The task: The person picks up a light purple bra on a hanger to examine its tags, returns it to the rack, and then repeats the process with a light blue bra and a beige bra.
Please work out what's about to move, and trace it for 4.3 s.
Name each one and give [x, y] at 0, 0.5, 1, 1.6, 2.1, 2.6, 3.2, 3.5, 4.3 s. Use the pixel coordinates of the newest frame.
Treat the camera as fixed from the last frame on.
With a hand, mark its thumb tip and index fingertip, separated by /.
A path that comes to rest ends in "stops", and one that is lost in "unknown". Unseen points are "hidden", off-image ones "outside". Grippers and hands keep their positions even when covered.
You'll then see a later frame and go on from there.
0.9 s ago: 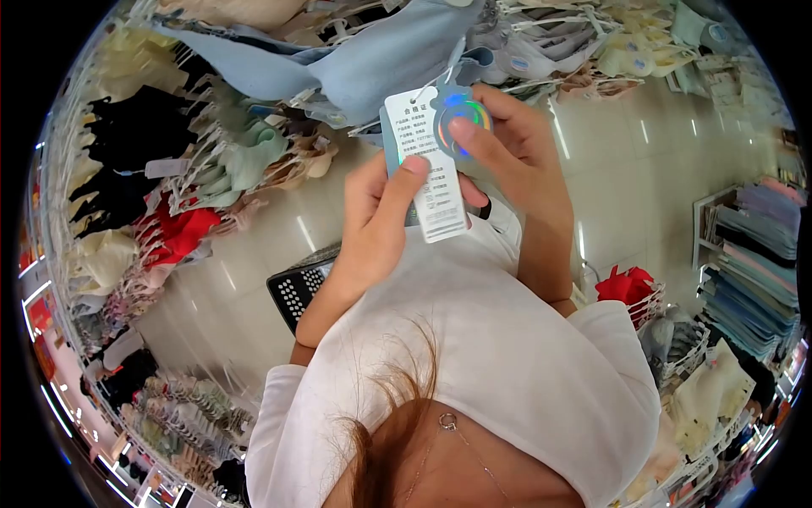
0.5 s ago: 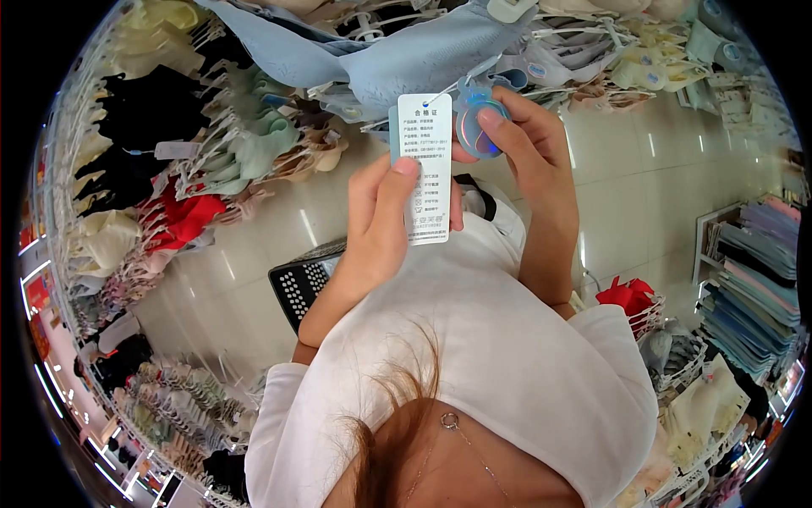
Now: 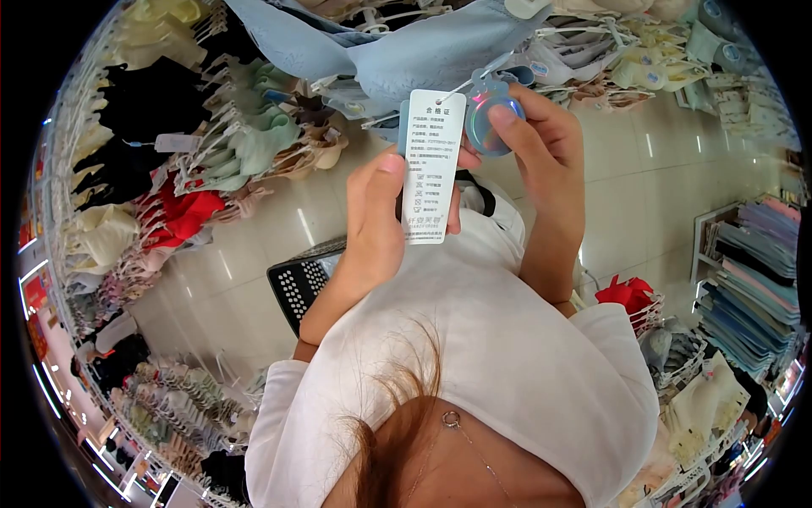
bunch of hang tags of the light blue bra: [440, 152] [439, 162] [457, 154] [496, 137] [509, 128] [515, 122] [527, 134] [537, 141] [515, 104]
left hand: [388, 143]/[463, 157] [379, 154]/[459, 175] [478, 191]/[442, 161] [483, 187]/[458, 149] [449, 150]/[477, 185] [468, 145]/[493, 168] [474, 176]/[503, 181] [476, 190]/[506, 194] [520, 179]/[488, 99]
right hand: [494, 109]/[480, 121] [476, 139]/[482, 147] [473, 135]/[457, 125] [516, 120]/[499, 115] [532, 101]/[517, 107] [537, 93]/[522, 101] [550, 109]/[540, 100] [583, 103]/[561, 86] [489, 119]/[512, 112]

